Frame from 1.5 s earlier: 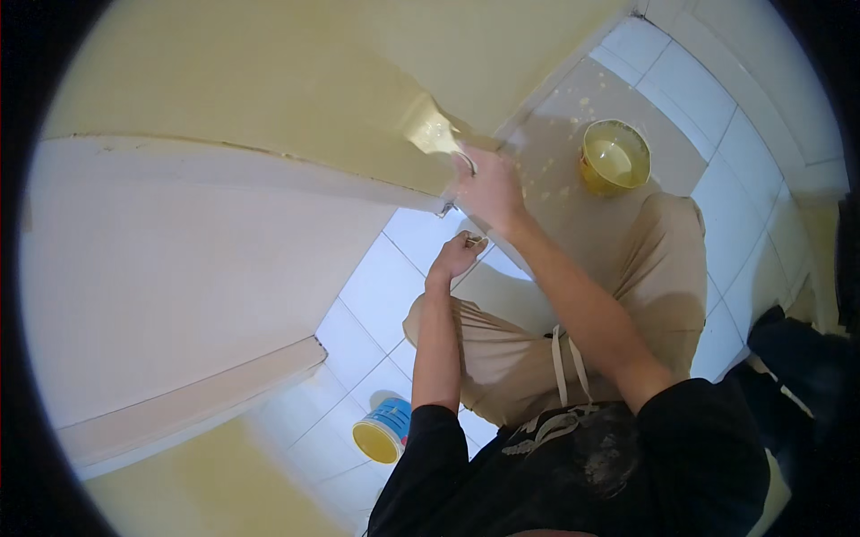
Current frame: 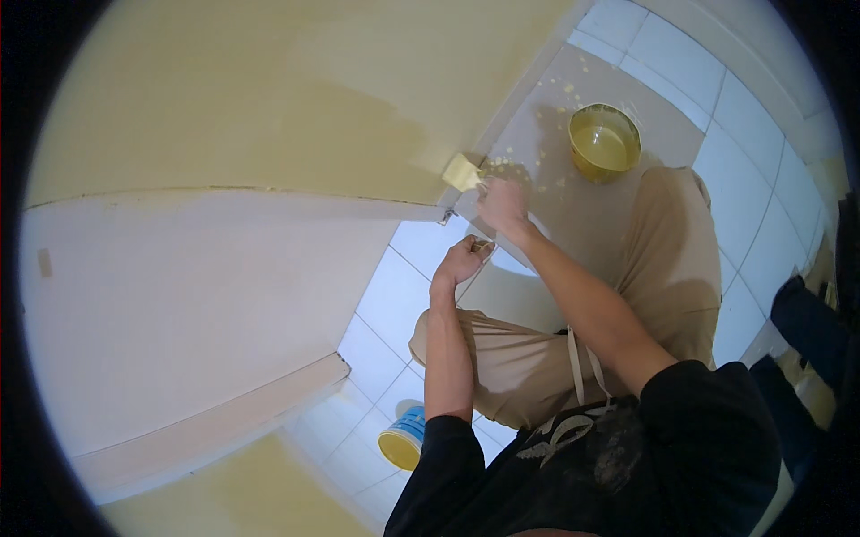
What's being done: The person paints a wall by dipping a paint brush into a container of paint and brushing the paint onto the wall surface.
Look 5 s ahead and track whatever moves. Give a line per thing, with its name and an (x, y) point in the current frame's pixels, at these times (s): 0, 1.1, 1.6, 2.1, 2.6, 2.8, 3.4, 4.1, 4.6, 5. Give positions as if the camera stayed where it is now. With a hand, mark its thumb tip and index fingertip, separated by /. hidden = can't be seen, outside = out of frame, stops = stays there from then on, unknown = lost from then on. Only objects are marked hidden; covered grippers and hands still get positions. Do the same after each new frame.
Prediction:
paint brush covered in yellow paint: (472, 179) (429, 162) (462, 177) (381, 160) (457, 174) (470, 191) (420, 180) (462, 184) (387, 169) (445, 178)
left hand: (491, 247)/(481, 246) (495, 251)/(483, 251) (495, 249)/(482, 250) (485, 254)/(475, 238) (487, 257)/(479, 255) (482, 254)/(473, 253) (480, 265)/(473, 255) (487, 255)/(477, 255) (478, 263)/(473, 247) (481, 262)/(471, 261)
right hand: (479, 190)/(484, 194) (444, 180)/(443, 167) (468, 191)/(473, 191) (402, 178)/(402, 166) (470, 186)/(470, 183) (484, 204)/(485, 202) (438, 190)/(437, 182) (473, 190)/(479, 195) (408, 179)/(411, 176) (454, 190)/(453, 187)

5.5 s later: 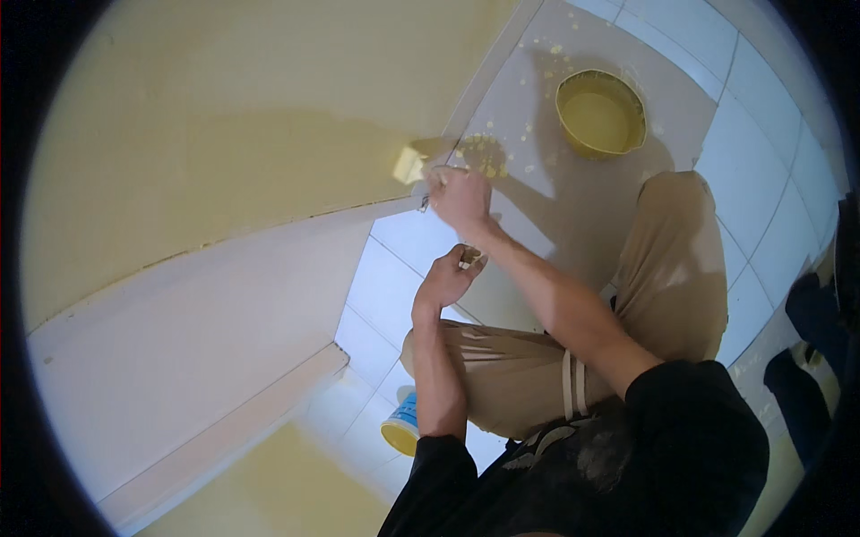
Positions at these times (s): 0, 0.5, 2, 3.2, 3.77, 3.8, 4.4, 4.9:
paint brush covered in yellow paint: (418, 170) (449, 164) (358, 181) (137, 190) (505, 70) (533, 64) (621, 118) (615, 125)
left hand: (483, 261)/(471, 252) (491, 256)/(479, 249) (531, 227)/(520, 227) (514, 234)/(501, 242) (493, 259)/(483, 257) (490, 261)/(480, 260) (449, 307)/(443, 300) (470, 303)/(457, 291)
right hand: (429, 176)/(436, 180) (463, 172)/(469, 169) (362, 194)/(397, 173) (149, 200)/(224, 219) (545, 105)/(556, 102) (583, 87)/(587, 84) (624, 120)/(630, 117) (622, 131)/(616, 121)

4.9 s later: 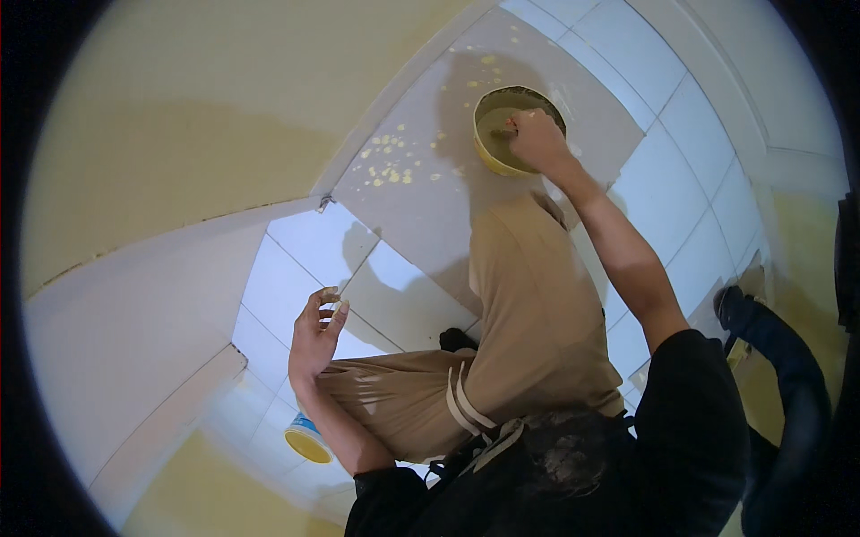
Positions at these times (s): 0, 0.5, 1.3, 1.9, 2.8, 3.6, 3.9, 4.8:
paint brush covered in yellow paint: (508, 129) (548, 132) (548, 156) (548, 152) (534, 145) (380, 156) (366, 178) (356, 168)
left hand: (346, 305)/(333, 293) (328, 305)/(314, 294) (326, 420)/(293, 368) (322, 450)/(282, 398) (307, 405)/(259, 344) (336, 394)/(297, 328) stops
right hand: (514, 135)/(510, 125) (573, 137)/(569, 139) (571, 182)/(561, 172) (571, 180)/(562, 176) (560, 177)/(548, 166) (412, 185)/(406, 174) (388, 192)/(390, 186) (375, 187)/(377, 173)

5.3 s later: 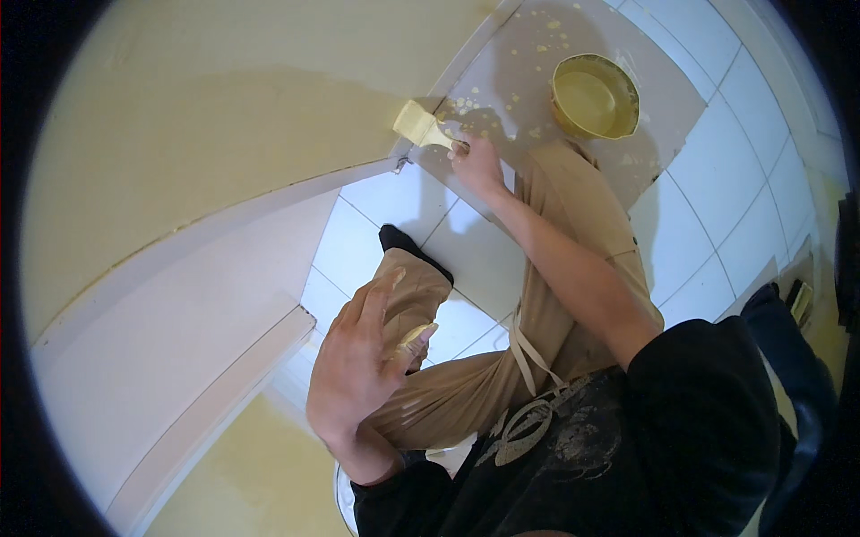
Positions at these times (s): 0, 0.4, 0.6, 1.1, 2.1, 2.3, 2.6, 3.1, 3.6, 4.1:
paint brush covered in yellow paint: (429, 132) (433, 115) (453, 116) (459, 118) (442, 99) (412, 99) (387, 88) (451, 99) (366, 92) (439, 89)
left hand: (428, 332)/(398, 275) (427, 319)/(394, 264) stops
right hand: (454, 147)/(455, 137) (459, 130)/(456, 127) (475, 129)/(473, 124) (477, 135)/(476, 128) (462, 122)/(457, 114) (443, 125)/(436, 109) (429, 119)/(422, 99) (469, 127)/(467, 122) (403, 121)/(402, 112) (460, 111)/(460, 108)

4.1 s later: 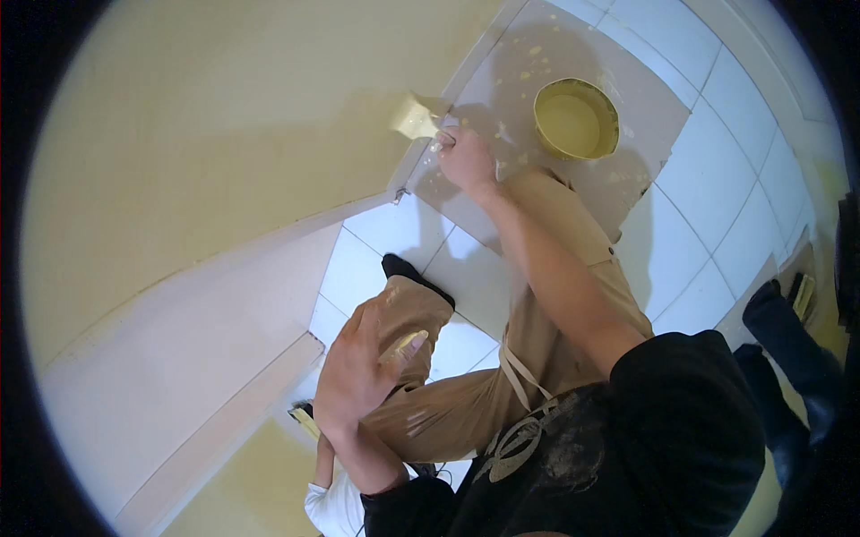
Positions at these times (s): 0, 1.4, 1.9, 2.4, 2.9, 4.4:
paint brush covered in yellow paint: (425, 126) (452, 130) (372, 104) (426, 114) (465, 115) (452, 103)
left hand: (420, 339)/(391, 292) (420, 332)/(389, 288) (411, 324)/(380, 284) (430, 302)/(404, 280) (429, 304)/(404, 287) (404, 313)/(377, 294)
right hand: (446, 146)/(446, 143) (466, 143)/(472, 141) (403, 121)/(431, 133) (439, 125)/(454, 135) (479, 121)/(497, 124) (470, 112)/(486, 125)

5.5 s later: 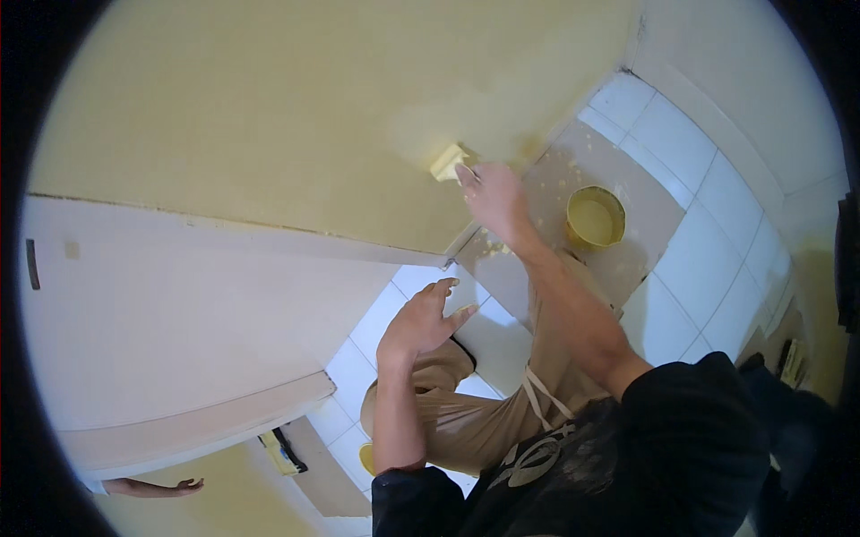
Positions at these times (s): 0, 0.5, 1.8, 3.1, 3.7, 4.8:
paint brush covered in yellow paint: (458, 166) (390, 122) (341, 144) (376, 138) (606, 201) (616, 225)
right hand: (456, 169)/(475, 190) (411, 144)/(430, 167) (357, 164)/(370, 185) (399, 163)/(403, 172) (615, 212)/(619, 206) (629, 232)/(629, 234)

